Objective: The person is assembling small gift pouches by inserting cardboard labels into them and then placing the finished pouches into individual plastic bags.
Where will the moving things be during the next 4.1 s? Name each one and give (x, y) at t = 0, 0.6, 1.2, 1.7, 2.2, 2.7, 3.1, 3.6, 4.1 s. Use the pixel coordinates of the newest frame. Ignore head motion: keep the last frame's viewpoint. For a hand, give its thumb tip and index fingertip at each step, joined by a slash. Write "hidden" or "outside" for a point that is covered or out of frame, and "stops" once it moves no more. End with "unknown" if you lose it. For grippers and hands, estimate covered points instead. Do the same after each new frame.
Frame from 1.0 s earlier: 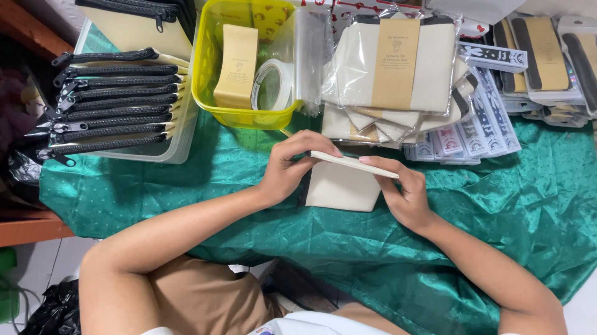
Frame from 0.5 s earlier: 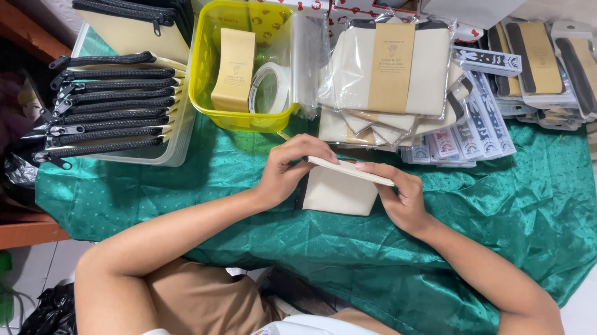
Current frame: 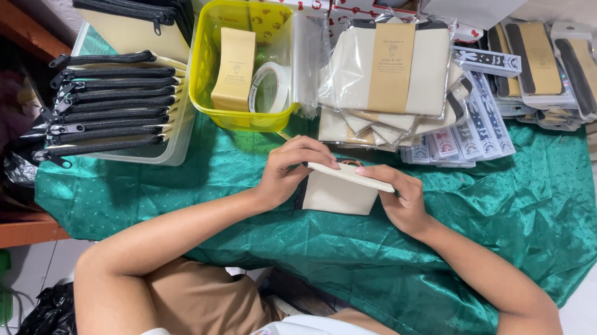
cream pouch with black zipper: (343, 187) (342, 187) (368, 179) (358, 183) (359, 175) (336, 206) (332, 231) (347, 216) (382, 182)
left hand: (325, 159)/(336, 166) (325, 161)/(335, 165) (320, 217)/(352, 210) (327, 180)/(330, 182) (326, 191)/(327, 158) (336, 169)/(350, 162) (338, 179)/(341, 184) (333, 179)/(337, 182) (316, 164)/(329, 159)
right hand: (375, 176)/(360, 170) (373, 176)/(359, 170) (406, 170)/(391, 179) (389, 217)/(363, 182) (405, 166)/(376, 214) (378, 187)/(351, 178) (356, 188)/(340, 185) (381, 168)/(375, 185) (448, 180)/(423, 175)

